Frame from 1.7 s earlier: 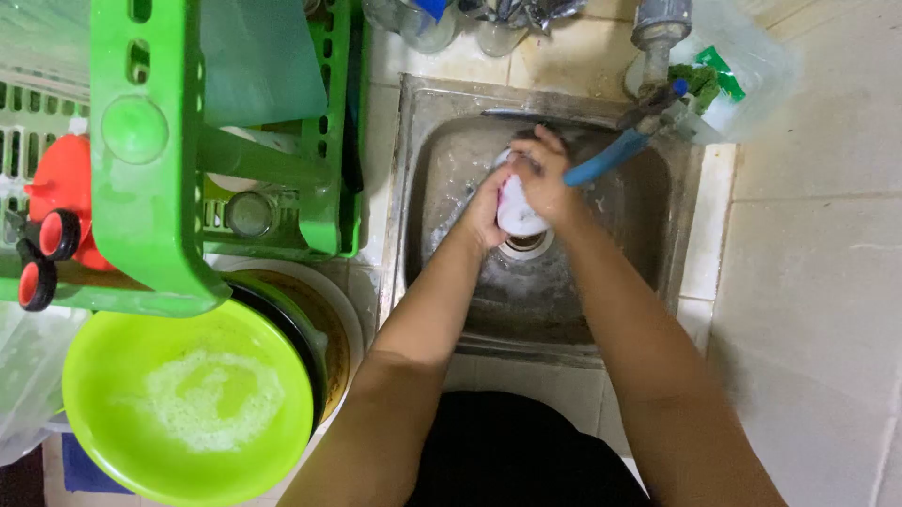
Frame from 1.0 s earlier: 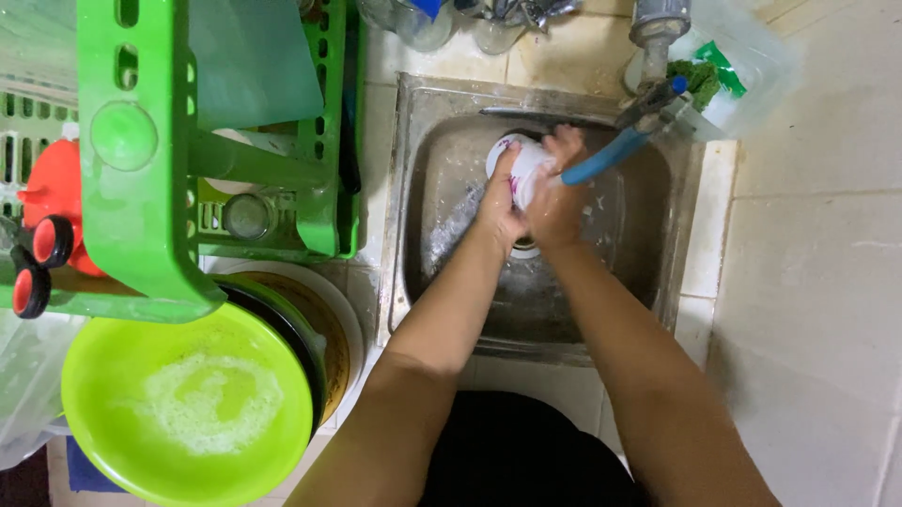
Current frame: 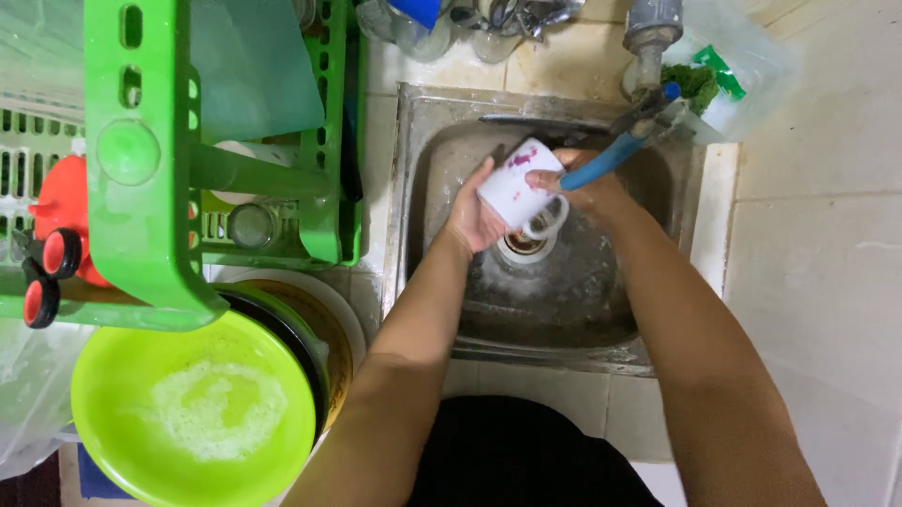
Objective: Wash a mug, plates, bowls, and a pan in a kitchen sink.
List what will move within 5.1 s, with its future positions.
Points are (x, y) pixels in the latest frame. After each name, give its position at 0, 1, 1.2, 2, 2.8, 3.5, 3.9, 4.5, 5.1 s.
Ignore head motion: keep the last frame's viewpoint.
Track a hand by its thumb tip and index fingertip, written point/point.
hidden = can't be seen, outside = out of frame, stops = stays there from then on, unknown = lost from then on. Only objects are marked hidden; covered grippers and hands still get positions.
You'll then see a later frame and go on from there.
white mug with purple flowers: (521, 186) (505, 189) (508, 193) (507, 182) (512, 193) (522, 182) (506, 197) (507, 180) (513, 199)
left hand: (487, 160)/(524, 175) (476, 150)/(499, 160) (484, 161)/(503, 175) (501, 162)/(532, 165) (502, 158)/(530, 163) (483, 162)/(516, 166) (483, 158)/(510, 179) (479, 163)/(495, 157) (487, 170)/(502, 160)
right hand: (524, 181)/(524, 166) (517, 215)/(500, 200) (505, 232)/(506, 216) (508, 199)/(501, 175) (523, 194)/(523, 156) (544, 161)/(541, 174) (531, 217)/(512, 207) (496, 212)/(492, 193) (501, 223)/(502, 207)

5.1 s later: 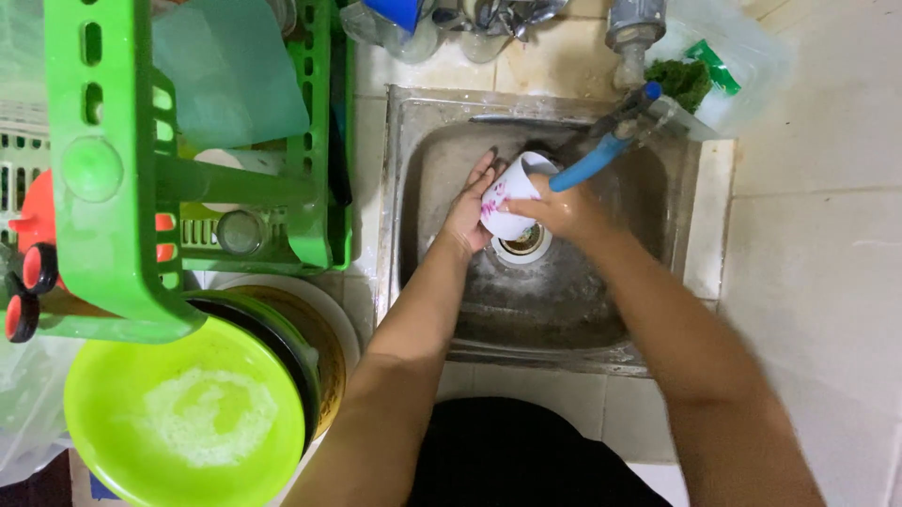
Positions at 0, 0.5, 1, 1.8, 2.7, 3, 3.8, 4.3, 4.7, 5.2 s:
white mug with purple flowers: (516, 197) (513, 214) (518, 157) (554, 269) outside outside (113, 223) (162, 206) (198, 193) (198, 193)
lime green plastic plate: (185, 413) (185, 413) (185, 413) (185, 413) (185, 413) (185, 413) (185, 413) (185, 413) (185, 413) (202, 426)
stack of green plates and black pan: (297, 358) (297, 358) (297, 358) (297, 358) (297, 358) (297, 358) (297, 358) (297, 358) (297, 358) (325, 393)
left hand: (490, 169)/(505, 158) (476, 181)/(509, 180) (504, 155)/(535, 158) (519, 230)/(551, 243) (221, 473)/(215, 446) (79, 432)/(53, 428) (211, 376)/(181, 347) (226, 390)/(199, 349) (195, 368)/(184, 352) (163, 399)/(160, 362)
right hand: (503, 221)/(505, 205) (509, 224)/(525, 220) (503, 183)/(522, 144) (529, 301)/(587, 239) (368, 444)/outside (163, 463)/outside (101, 196)/(122, 168) (155, 168)/(171, 145) (204, 183)/(219, 163) (292, 360)/(301, 278)

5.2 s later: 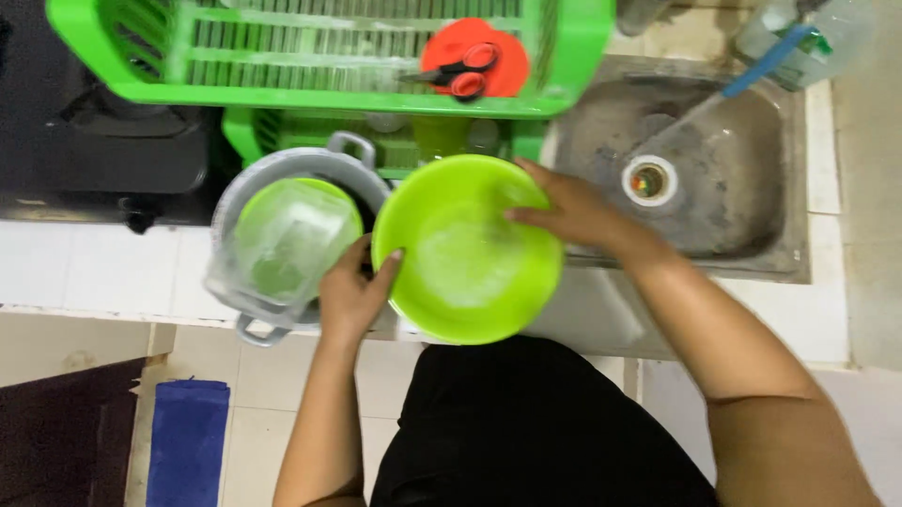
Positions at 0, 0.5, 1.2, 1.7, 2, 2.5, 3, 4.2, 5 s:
lime green plastic plate: (468, 249) (527, 260) (549, 230) (700, 198) (683, 213) (685, 210) (693, 204) (708, 196) (707, 168)
stack of green plates and black pan: (483, 292) (505, 335) (520, 331) (653, 271) (647, 273) (664, 266) (634, 235) (660, 221) (871, 165)
left hand: (398, 253)/(379, 234) (428, 266)/(414, 258) (449, 241)/(435, 248) (633, 187)/(613, 169) (617, 195)/(607, 180) (622, 198)/(615, 178) (601, 202)/(587, 192) (585, 221)/(574, 204) (654, 155)/(652, 156)
right hand: (511, 224)/(516, 161) (549, 195)/(545, 171) (562, 180)/(544, 171) (724, 188)/(709, 193) (716, 211)/(720, 210) (712, 217)/(734, 219) (732, 209)/(756, 209) (748, 194)/(766, 186) (705, 190)/(743, 165)

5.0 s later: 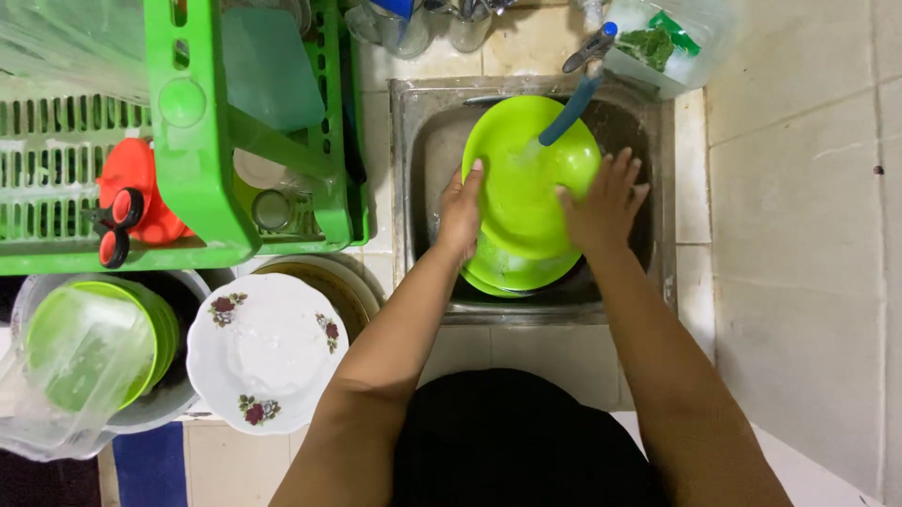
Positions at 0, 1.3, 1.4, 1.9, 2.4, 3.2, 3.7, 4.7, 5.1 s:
lime green plastic plate: (531, 177) (502, 178) (502, 176) (525, 176) (581, 197) (542, 203) (561, 193) (550, 192) (538, 178)
left hand: (477, 164)/(491, 157) (445, 164)/(465, 167) (445, 168)/(464, 173) (456, 164)/(474, 162) (494, 154)/(528, 171) (501, 144)/(488, 136) (548, 154)/(527, 119) (495, 150)/(510, 161) (474, 151)/(489, 154)
right hand: (567, 187)/(609, 151) (562, 219)/(585, 193) (562, 220)/(583, 194) (513, 154)/(554, 108) (601, 277)/(580, 242) (603, 201)/(591, 199) (626, 198)/(612, 185) (620, 167)/(614, 161) (525, 156)/(522, 131)

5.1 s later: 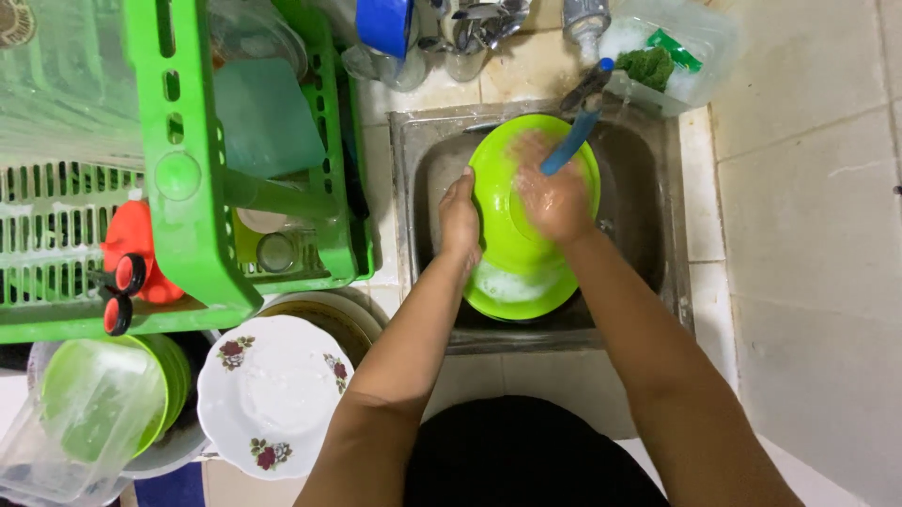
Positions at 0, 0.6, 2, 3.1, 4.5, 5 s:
lime green plastic plate: (533, 194) (532, 196) (531, 202) (520, 191) (543, 200) (600, 205)
left hand: (467, 171)/(483, 172) (465, 173)/(482, 174) (458, 181)/(480, 180) (444, 182)/(459, 181) (461, 179)/(484, 190) (512, 158)/(532, 173)
right hand: (516, 175)/(513, 151) (504, 191)/(504, 151) (536, 160)/(561, 134) (511, 159)/(538, 119) (486, 222)/(485, 184) (653, 174)/(694, 142)

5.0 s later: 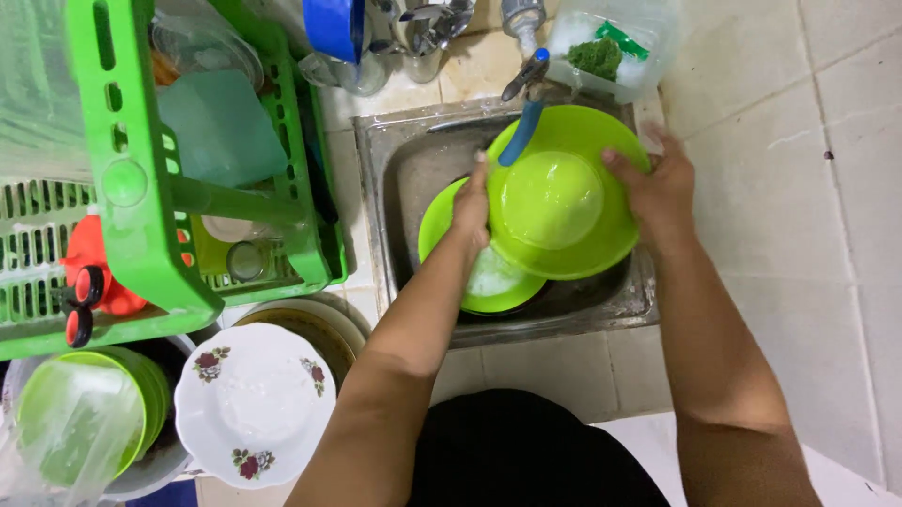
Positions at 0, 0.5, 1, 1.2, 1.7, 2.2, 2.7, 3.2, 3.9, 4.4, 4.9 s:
lime green plastic plate: (567, 193) (585, 209) (530, 222) (523, 215) (540, 197) (557, 194) (522, 203) (506, 194) (517, 209) (516, 204) (534, 201)
left hand: (480, 154)/(502, 168) (512, 175)/(533, 186) (479, 216)/(487, 189) (466, 218)/(475, 189) (487, 191)/(459, 145) (551, 238)/(557, 202) (472, 177)/(480, 172) (427, 168)/(450, 166) (439, 180)/(461, 178) (434, 178)/(460, 177) (443, 177)/(476, 179)
right hand: (610, 158)/(646, 125) (571, 266)/(572, 237) (495, 183)/(519, 136) (470, 179)/(460, 137) (586, 180)/(579, 181) (609, 207)/(603, 202) (552, 198)/(591, 158) (509, 259)/(487, 231) (533, 234)/(534, 189) (515, 263)/(493, 233) (479, 265)/(464, 211)

